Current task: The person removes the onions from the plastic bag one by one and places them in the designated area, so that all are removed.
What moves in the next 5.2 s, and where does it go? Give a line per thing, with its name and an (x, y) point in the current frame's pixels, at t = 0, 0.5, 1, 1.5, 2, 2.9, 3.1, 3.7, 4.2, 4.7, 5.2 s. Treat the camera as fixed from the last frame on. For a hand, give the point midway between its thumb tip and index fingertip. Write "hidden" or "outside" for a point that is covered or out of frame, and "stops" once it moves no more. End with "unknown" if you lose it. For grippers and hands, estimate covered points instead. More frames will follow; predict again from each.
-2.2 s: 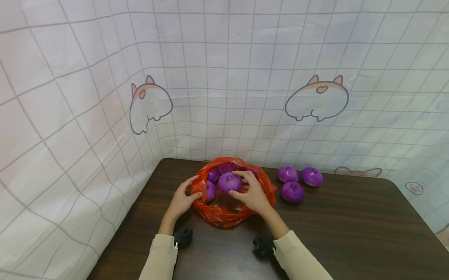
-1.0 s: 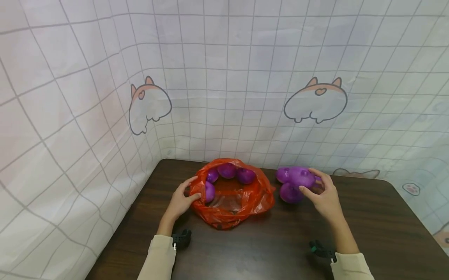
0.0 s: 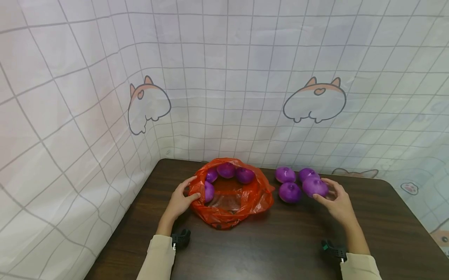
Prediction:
right hand: (313, 185) (313, 190) (312, 192) (312, 191) (311, 191) (320, 183) (317, 179) (276, 180) (245, 186) (232, 181) (234, 174)

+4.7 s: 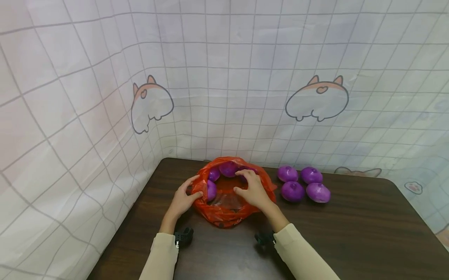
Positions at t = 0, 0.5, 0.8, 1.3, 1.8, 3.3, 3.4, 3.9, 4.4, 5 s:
purple onion: (247, 174) (247, 174) (243, 176) (240, 180) (238, 182) (279, 183) (283, 185) (296, 193) (305, 199) (311, 205)
right hand: (234, 180) (236, 173) (240, 173) (238, 177) (236, 179) (277, 182) (281, 183) (292, 190) (300, 197) (306, 201)

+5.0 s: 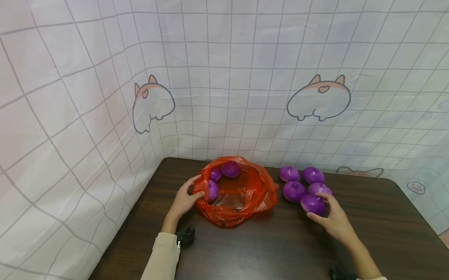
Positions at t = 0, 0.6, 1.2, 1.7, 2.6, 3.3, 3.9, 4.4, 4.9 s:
right hand: (308, 201) (311, 204) (311, 203) (310, 203) (303, 190) (243, 186) (231, 176) (229, 170) (228, 169)

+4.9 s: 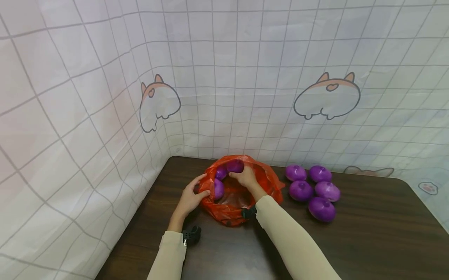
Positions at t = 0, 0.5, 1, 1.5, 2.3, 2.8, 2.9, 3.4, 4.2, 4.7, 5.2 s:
purple onion: (235, 166) (238, 169) (243, 179) (257, 193) (297, 181) (314, 179) (318, 178) (333, 177) (350, 183) (353, 189) (353, 193)
right hand: (233, 168) (238, 168) (240, 177) (257, 192) (296, 180) (313, 177) (316, 177) (328, 176) (344, 180) (346, 185) (347, 190)

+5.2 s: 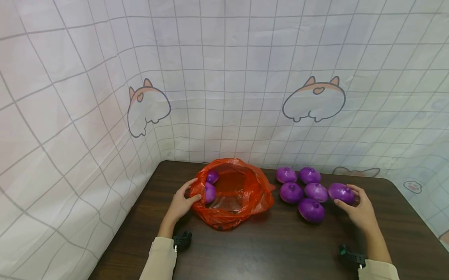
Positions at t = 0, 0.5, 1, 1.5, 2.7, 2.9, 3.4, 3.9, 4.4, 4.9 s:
right hand: (336, 191) (334, 194) (335, 194) (336, 193) (267, 184) (247, 189) (224, 181) (214, 174) stops

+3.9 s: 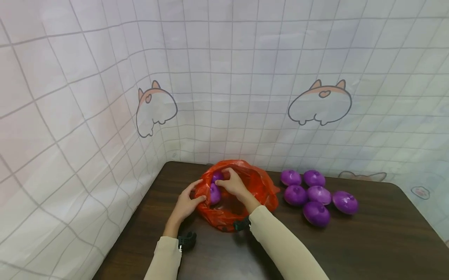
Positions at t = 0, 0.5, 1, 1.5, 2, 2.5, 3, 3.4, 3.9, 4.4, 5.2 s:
purple onion: (217, 177) (218, 175) (220, 175) (225, 176) (235, 183) (262, 187) (290, 192) (309, 198) (330, 203) (348, 209) (345, 214)
right hand: (218, 175) (215, 173) (217, 173) (224, 172) (235, 179) (261, 184) (289, 189) (306, 195) (327, 199) (343, 205) (342, 208)

